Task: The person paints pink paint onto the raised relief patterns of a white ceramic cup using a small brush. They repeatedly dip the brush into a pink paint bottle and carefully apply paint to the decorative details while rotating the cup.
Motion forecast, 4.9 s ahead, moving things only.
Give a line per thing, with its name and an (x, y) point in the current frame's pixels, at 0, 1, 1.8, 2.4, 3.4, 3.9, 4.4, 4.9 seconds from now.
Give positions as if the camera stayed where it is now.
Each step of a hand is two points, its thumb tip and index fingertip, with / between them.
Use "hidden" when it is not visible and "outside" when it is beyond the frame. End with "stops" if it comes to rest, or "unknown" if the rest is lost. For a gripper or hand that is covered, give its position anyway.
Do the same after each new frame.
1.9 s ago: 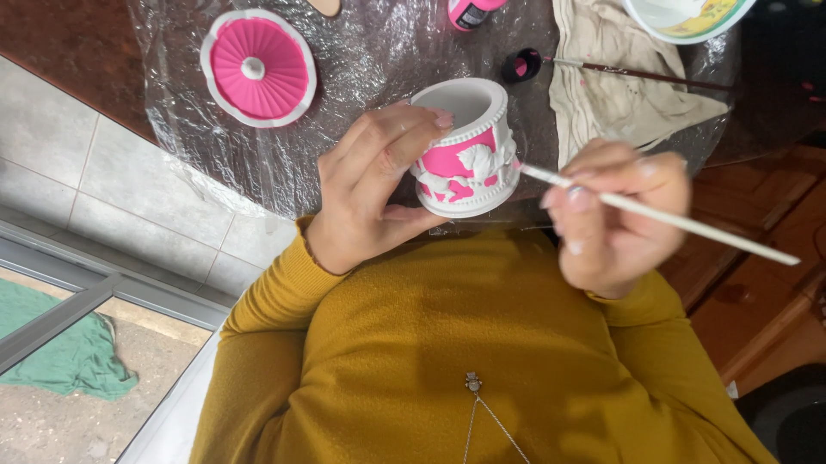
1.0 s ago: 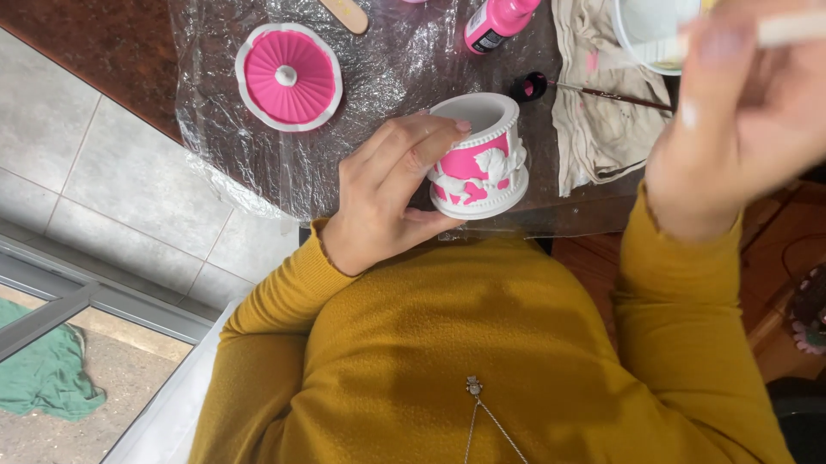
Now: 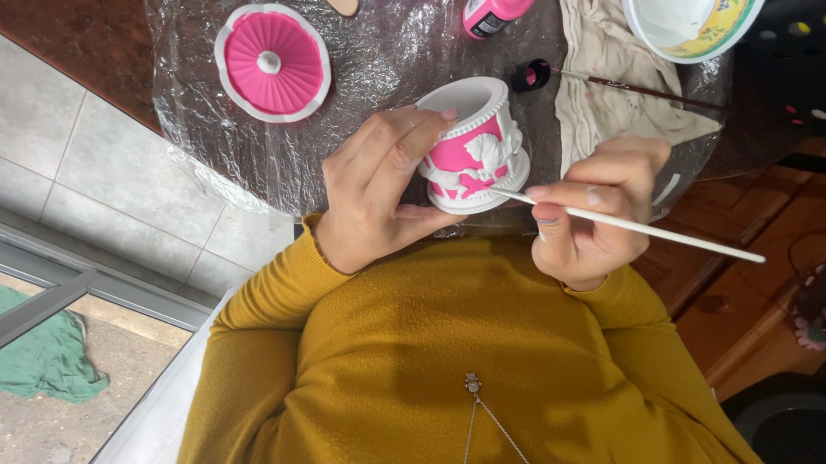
thin white paintbrush: (627, 224) (600, 261) (626, 235) (649, 203) (626, 258) (629, 262) (635, 256) (631, 249)
right hand: (552, 207)/(537, 184) (531, 226)/(525, 204) (550, 213)/(536, 188) (574, 194)/(555, 178) (566, 219)/(561, 194) (561, 222)/(557, 198) (562, 220)/(559, 196) (566, 217)/(560, 193)

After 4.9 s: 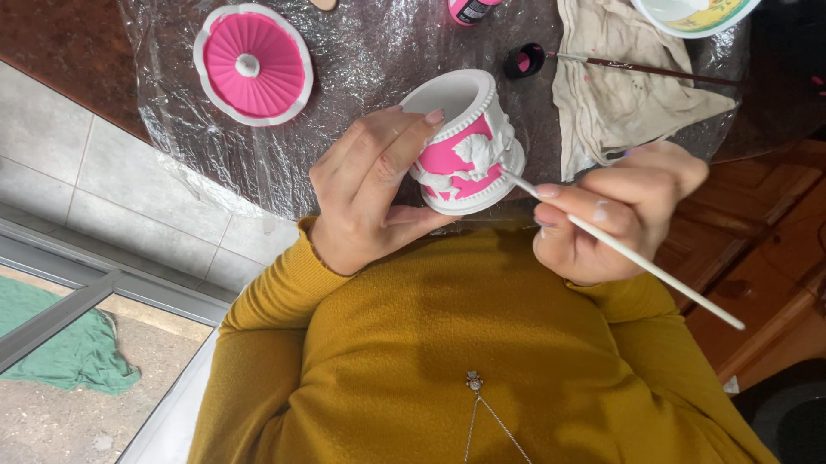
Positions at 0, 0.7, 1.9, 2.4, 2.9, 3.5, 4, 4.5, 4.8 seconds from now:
white and pink ceramic cup: (463, 142) (462, 144) (461, 158) (457, 155) (450, 158) (444, 163) (433, 153) (434, 159) (433, 161)
thin white paintbrush: (621, 247) (594, 265) outside outside outside (629, 196) (617, 196) (599, 209) (595, 207)
left hand: (462, 214)/(432, 120) (463, 214)/(432, 122) (471, 216)/(425, 131) (468, 225)/(420, 136) (462, 212)/(407, 150) (463, 221)/(397, 170) (455, 215)/(384, 174) (459, 216)/(386, 179) (458, 219)/(385, 181)
right hand: (551, 216)/(547, 190) (529, 227)/(529, 202) outside unknown

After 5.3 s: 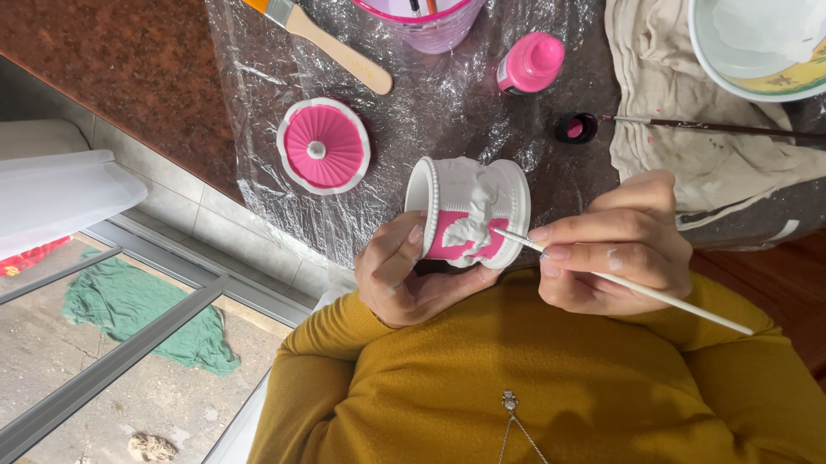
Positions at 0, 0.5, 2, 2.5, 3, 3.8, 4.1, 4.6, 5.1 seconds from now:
thin white paintbrush: (622, 281) (624, 283) (634, 286) (639, 290) (634, 285) (636, 283) (634, 288) (643, 293) (648, 302)
right hand: (554, 247)/(560, 254) (554, 252)/(561, 257) (556, 259)/(567, 263) (563, 259)/(573, 259) (562, 255)/(574, 255) (559, 254)/(571, 255) (556, 255)/(569, 258) (561, 264)/(575, 265) (576, 270)/(589, 274)

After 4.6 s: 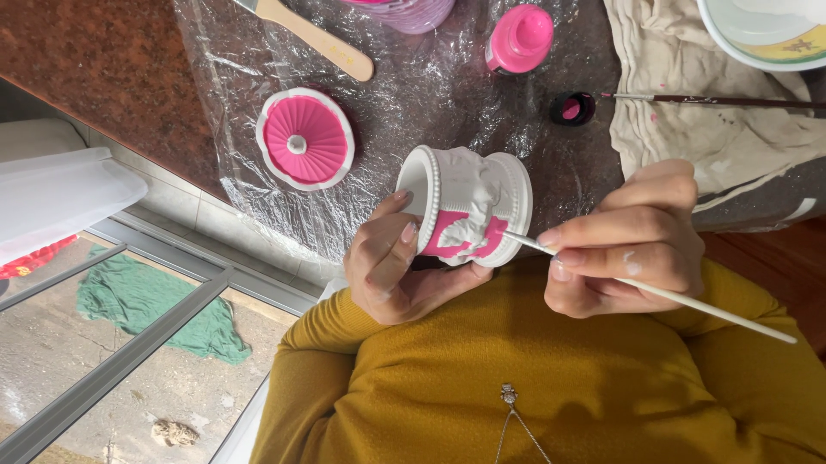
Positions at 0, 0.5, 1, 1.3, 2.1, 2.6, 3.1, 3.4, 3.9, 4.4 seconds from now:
white and pink ceramic cup: (465, 205) (464, 207) (456, 204) (445, 217) (436, 286) (447, 283) (453, 285) (457, 284) (461, 279) (461, 277)
thin white paintbrush: (647, 286) (652, 296) (607, 256) (603, 253) outside outside outside outside outside outside
left hand: (490, 261)/(409, 237) (490, 263)/(408, 239) (494, 308)/(418, 219) (451, 371)/(444, 226) (389, 452)/(453, 351) (408, 444)/(432, 371) (404, 453)/(456, 376) (408, 446)/(447, 376) (409, 444)/(459, 376) (409, 445)/(465, 373)
right hand: (556, 256)/(571, 256) (573, 262)/(587, 267) (588, 253)/(564, 198) (583, 252)/(550, 198) outside (561, 432)/outside (549, 443)/outside (549, 431)/outside (551, 420)/outside (543, 440)/outside

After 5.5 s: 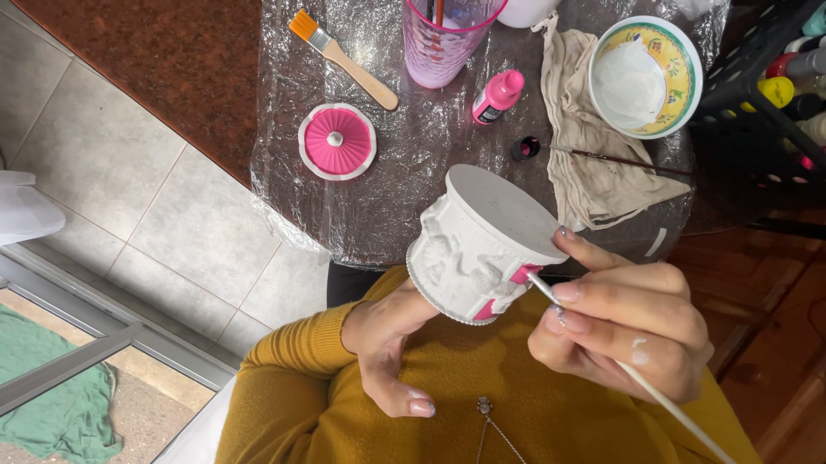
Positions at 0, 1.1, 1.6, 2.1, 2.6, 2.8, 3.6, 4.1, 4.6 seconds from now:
white and pink ceramic cup: (480, 244) (481, 241) (481, 241) (480, 239) (479, 235) (471, 227) (492, 241) (476, 219) (471, 219)
thin white paintbrush: (630, 370) (620, 367) (623, 367) (622, 365) (660, 367) (641, 263) (568, 229) (643, 68) (566, 69)
left hand: (427, 405)/(487, 302) (433, 404)/(486, 295) (432, 402)/(487, 296) (434, 402)/(482, 292) (430, 403)/(463, 282) (424, 400)/(470, 275) (482, 297)/(463, 205) (481, 270)/(445, 210) (477, 269)/(443, 214)
right hand: (562, 292)/(582, 310) (563, 287)/(585, 304) (561, 285)/(583, 303) (563, 285)/(585, 302) (615, 331)/(649, 331) (557, 338)/(641, 234) (511, 276)/(512, 196) (596, 75)/(574, 82) (525, 83)/(528, 88)

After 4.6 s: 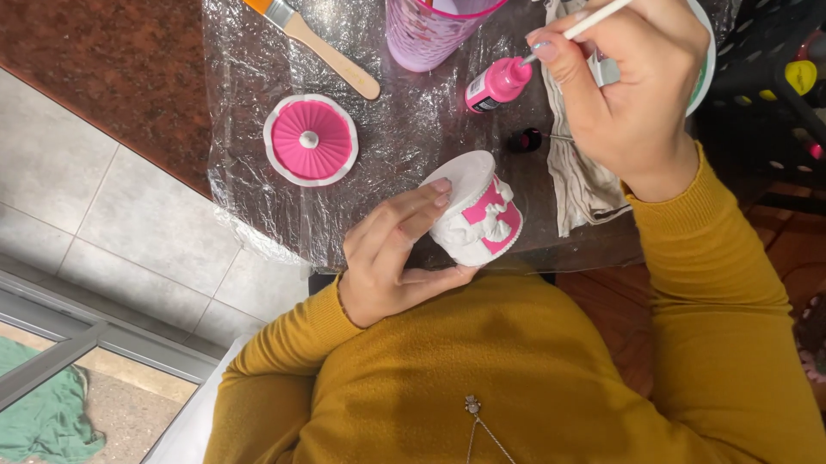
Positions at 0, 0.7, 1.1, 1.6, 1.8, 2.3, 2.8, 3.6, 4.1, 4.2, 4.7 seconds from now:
thin white paintbrush: (600, 15) (696, 176) (599, 286) (542, 282) (540, 280) (540, 281) (545, 279) (556, 278) (564, 279) (566, 276) (576, 270)
left hand: (480, 264)/(441, 206) (476, 256)/(441, 192) (489, 268)/(448, 191) (479, 258)/(444, 189) (476, 258)/(444, 188) (477, 258)/(445, 188) (477, 258)/(445, 190) (480, 258)/(451, 192) stops
right hand: (546, 37)/(547, 41) (679, 170)/(662, 158) (536, 247)/(547, 246) (497, 242)/(500, 245) (497, 235)/(498, 244) (495, 236)/(497, 245) (500, 233)/(503, 243) (505, 233)/(509, 241) (511, 231)/(514, 237) (514, 227)/(515, 236) (514, 225)/(521, 231)

